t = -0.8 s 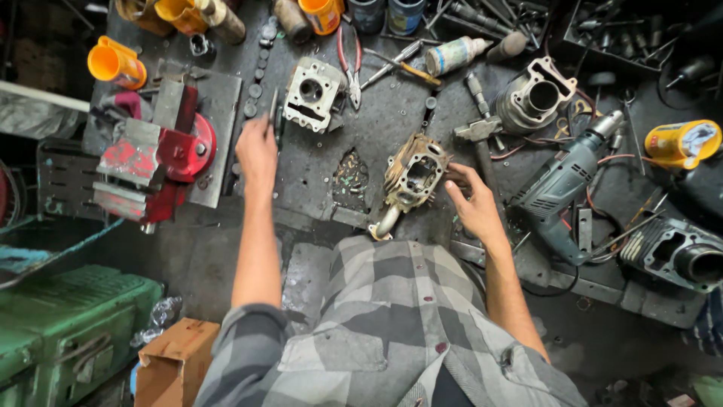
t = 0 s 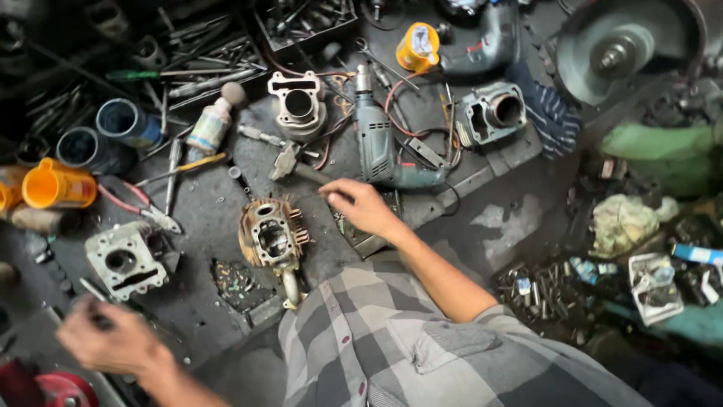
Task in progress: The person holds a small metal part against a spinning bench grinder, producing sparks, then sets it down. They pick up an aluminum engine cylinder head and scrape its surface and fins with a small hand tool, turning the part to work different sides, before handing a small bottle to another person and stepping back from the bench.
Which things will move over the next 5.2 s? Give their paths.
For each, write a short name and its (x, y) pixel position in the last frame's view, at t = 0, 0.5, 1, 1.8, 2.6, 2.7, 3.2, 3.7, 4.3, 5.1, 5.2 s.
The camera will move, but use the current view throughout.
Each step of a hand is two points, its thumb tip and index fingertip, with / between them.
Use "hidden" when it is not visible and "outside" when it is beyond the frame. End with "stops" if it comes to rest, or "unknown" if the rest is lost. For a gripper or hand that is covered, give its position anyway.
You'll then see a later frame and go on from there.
brown-stained aluminum cylinder head: (271, 235) (269, 235) (266, 243) (267, 243) (267, 245) (268, 245) (268, 244) (267, 246) stops
flat gray metal bar: (427, 153) (427, 153) (427, 153) (418, 142) (509, 70) (541, 59) (343, 202) (297, 231) (305, 235) (304, 241) (301, 250)
left hand: (108, 314)/(102, 303) (301, 251)/(232, 248) (291, 265)/(232, 252) (297, 261)/(240, 247) (301, 263)/(239, 252) (300, 262)/(240, 251) (309, 260)/(246, 245) (310, 254)/(247, 241) stops
right hand: (331, 197)/(324, 189) (360, 166)/(356, 161) (423, 130)/(431, 114) (416, 150)/(422, 122) (557, 71)/(564, 52) (583, 62)/(563, 46) (360, 200)/(353, 182) (322, 226)/(312, 208) (326, 221)/(319, 204) (325, 226)/(322, 210) (322, 244)/(316, 231)

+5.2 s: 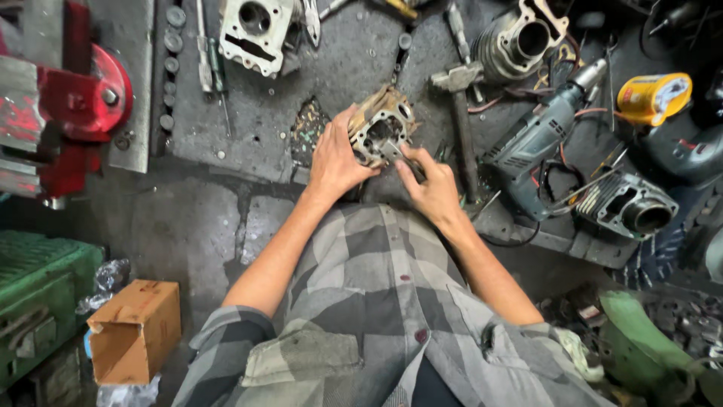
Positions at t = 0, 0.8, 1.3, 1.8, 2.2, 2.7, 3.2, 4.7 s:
flat gray metal bar: (401, 159) (432, 99) (430, 71) stops
white bottle with pale blue label: outside outside outside (383, 23) (380, 14) (380, 14) (380, 14) hidden
left hand: (381, 164)/(349, 104) (357, 147)/(355, 90) outside (375, 61)/(369, 6) outside outside outside (411, 325)/(427, 303)
right hand: (398, 168)/(404, 154) (427, 111)/(433, 90) (437, 134)/(438, 120) (445, 144)/(446, 132) (438, 141)/(441, 128) (439, 198)/(442, 187) (434, 230)/(439, 217) outside

